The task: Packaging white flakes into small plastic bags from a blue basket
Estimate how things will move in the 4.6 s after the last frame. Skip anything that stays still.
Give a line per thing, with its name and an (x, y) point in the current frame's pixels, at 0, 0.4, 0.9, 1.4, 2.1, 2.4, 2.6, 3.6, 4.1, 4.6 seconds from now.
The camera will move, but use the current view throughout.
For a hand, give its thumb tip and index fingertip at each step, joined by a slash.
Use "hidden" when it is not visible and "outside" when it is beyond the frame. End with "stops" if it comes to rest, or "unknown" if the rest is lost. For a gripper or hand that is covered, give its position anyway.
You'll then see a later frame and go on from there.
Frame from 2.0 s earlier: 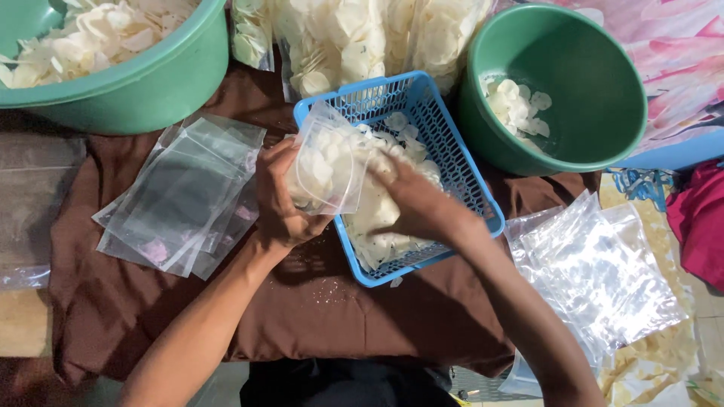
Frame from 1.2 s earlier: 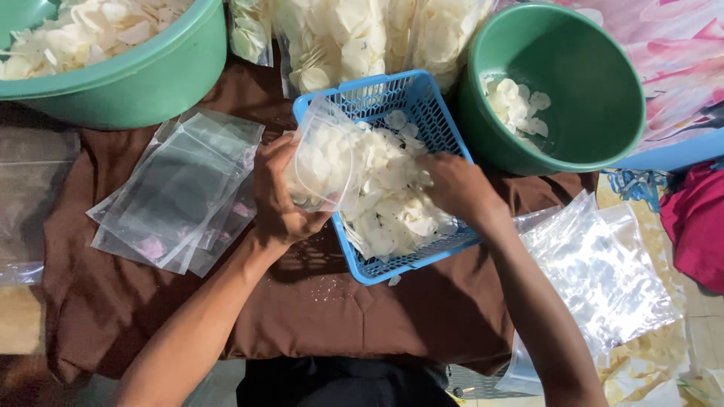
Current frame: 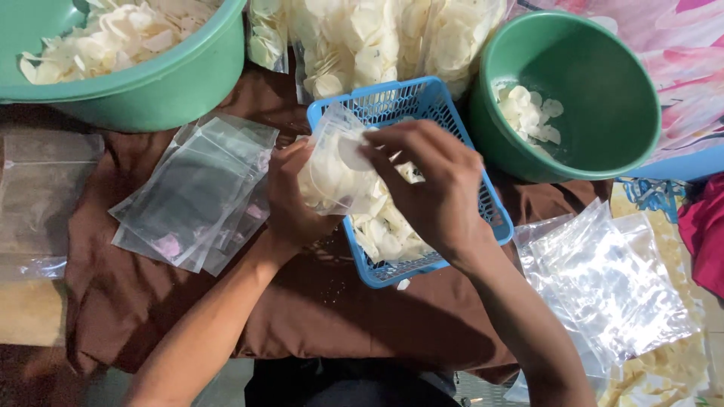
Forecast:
round white flake: hidden hidden hidden hidden hidden (435, 195) (418, 161) hidden hidden hidden
right hand: (366, 142)/(365, 137) (432, 185)/(428, 172) (436, 174)/(435, 166) (378, 152)/(374, 149) (424, 194)/(416, 187) (426, 195)/(427, 191) (433, 158)/(434, 155) (401, 178)/(404, 174) (416, 200)/(405, 196) (427, 146)/(432, 152)

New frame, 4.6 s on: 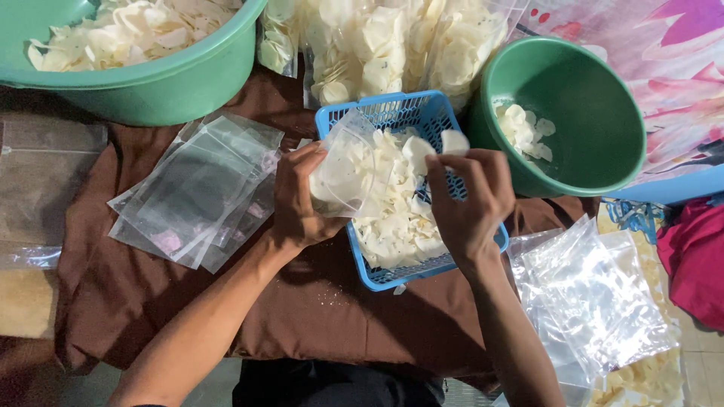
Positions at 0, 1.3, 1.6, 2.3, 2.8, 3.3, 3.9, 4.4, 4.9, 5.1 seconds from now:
small clear plastic bag with white flakes: (346, 170) (279, 162) (287, 159) (304, 172) (327, 180) (338, 174) stops
round white flake: hidden hidden hidden (423, 152) (433, 161) (387, 165) hidden hidden hidden hidden
round white flake: hidden hidden hidden hidden hidden hidden hidden (418, 184) (401, 143) hidden
left hand: (363, 205)/(327, 156) (334, 184)/(271, 141) (332, 187)/(274, 144) (339, 198)/(291, 152) (345, 213)/(302, 156) (354, 206)/(314, 158) (362, 211)/(324, 155) (355, 211)/(320, 156) (360, 204)/(323, 155) (359, 203)/(323, 155)
right hand: (434, 155)/(439, 160) (436, 173)/(436, 173) (404, 226)/(406, 171) (413, 160)/(413, 144) (424, 169)/(427, 147) (395, 174)/(392, 149) (409, 136)/(398, 127) (404, 185)/(410, 183) (405, 158)/(412, 170) (366, 160)/(377, 142)

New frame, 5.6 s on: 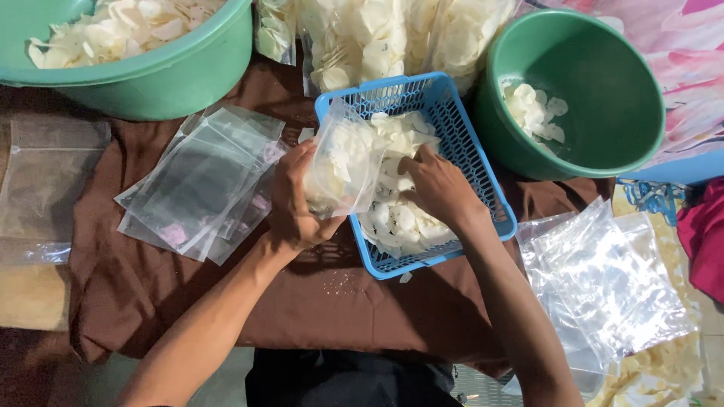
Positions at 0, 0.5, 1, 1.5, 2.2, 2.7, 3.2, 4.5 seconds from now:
small clear plastic bag with white flakes: (342, 163) (343, 165) (343, 164) (342, 165) (334, 167) (313, 158) (317, 158) (323, 161)
left hand: (356, 206)/(317, 149) (356, 203)/(321, 151) (354, 202)/(321, 151) (354, 204)/(320, 151) (357, 209)/(311, 144) (343, 189)/(291, 141) (344, 189)/(295, 145) (345, 193)/(300, 146)
right hand: (408, 192)/(405, 170) (392, 191)/(393, 178) (383, 201)/(388, 184) (383, 195)/(389, 184) (390, 126)/(391, 111) (395, 184)/(395, 168) (393, 194)/(392, 172) (378, 205)/(381, 203)

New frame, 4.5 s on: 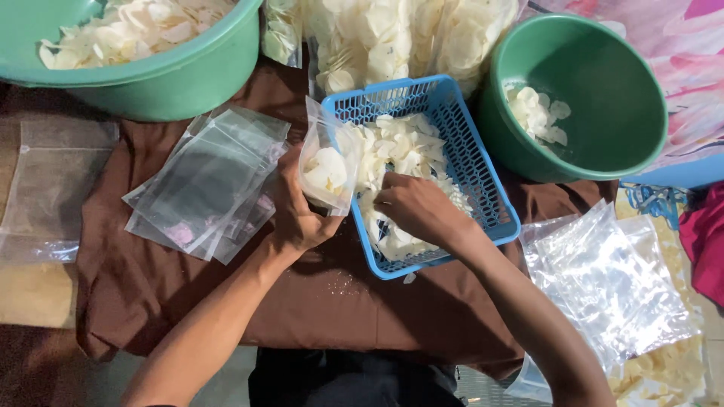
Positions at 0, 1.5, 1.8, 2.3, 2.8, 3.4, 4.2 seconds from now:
small clear plastic bag with white flakes: (328, 162) (326, 159) (326, 159) (325, 157) (327, 159) (330, 160) (305, 178)
round white flake: hidden hidden hidden hidden (410, 176) (405, 135) hidden
left hand: (350, 193)/(306, 146) (349, 192)/(311, 149) (347, 192)/(312, 145) (348, 191)/(311, 146) (348, 194)/(309, 147) (350, 194)/(310, 146) (341, 192)/(289, 142)
right hand: (381, 206)/(384, 204) (377, 174)/(368, 146) (407, 234)/(409, 228) (398, 169)/(398, 159) (396, 180)/(396, 176) (416, 144)/(414, 139) (441, 140)/(441, 127)

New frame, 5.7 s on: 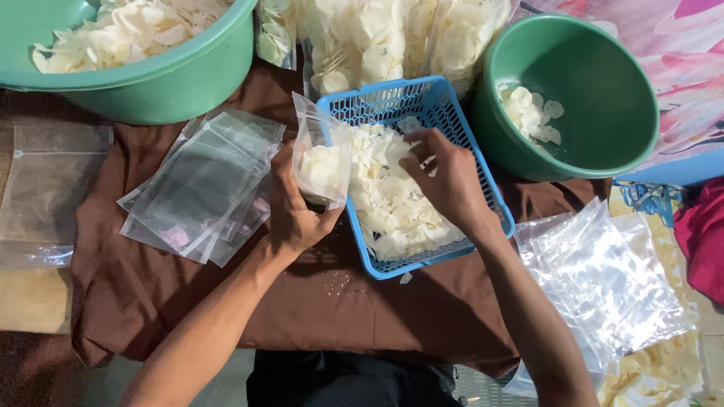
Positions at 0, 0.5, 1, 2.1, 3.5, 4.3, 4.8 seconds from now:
small clear plastic bag with white flakes: (321, 157) (339, 170) (335, 165) (335, 163) (338, 163) (341, 165) (333, 162)
round white flake: (428, 165) (357, 147) hidden hidden hidden hidden hidden
left hand: (348, 188)/(302, 145) (360, 200)/(316, 156) (356, 192)/(314, 150) (354, 190)/(312, 148) (355, 191)/(315, 149) (359, 195)/(318, 153) (354, 197)/(305, 148)
right hand: (407, 161)/(407, 137) (355, 162)/(367, 127) (406, 180)/(401, 172) (400, 188)/(399, 183) (421, 222)/(417, 216) (382, 166)/(398, 163) (364, 169)/(362, 146)

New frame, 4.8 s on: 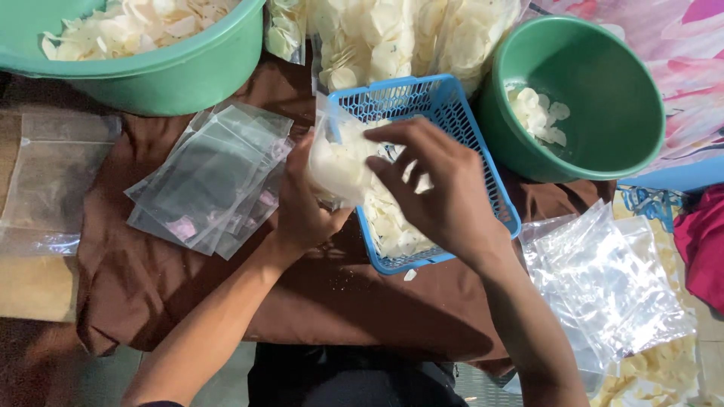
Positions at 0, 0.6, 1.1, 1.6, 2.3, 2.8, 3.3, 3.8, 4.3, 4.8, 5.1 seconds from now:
small clear plastic bag with white flakes: (339, 156) (311, 151) (312, 147) (315, 148) (311, 146) (316, 150) (319, 148) (326, 152) (336, 160) (334, 161) (325, 155)
round white flake: hidden hidden hidden hidden hidden hidden hidden (440, 179) (410, 121) hidden hidden
left hand: (359, 193)/(311, 141) (344, 179)/(283, 136) (348, 181)/(296, 137) (346, 181)/(298, 137) (346, 181)/(298, 139) (345, 181)/(301, 135) (345, 182)/(303, 138) (347, 186)/(307, 136) (354, 190)/(317, 145) (355, 185)/(318, 141) (346, 185)/(308, 138)
right hand: (372, 164)/(371, 141) (358, 190)/(340, 126) (378, 166)/(363, 143) (441, 162)/(443, 161) (376, 169)/(370, 155) (426, 154)/(425, 143) (422, 167)/(419, 159) (438, 187)/(437, 172) (391, 123)/(411, 87) (381, 128)/(383, 114) (432, 150)/(438, 142)

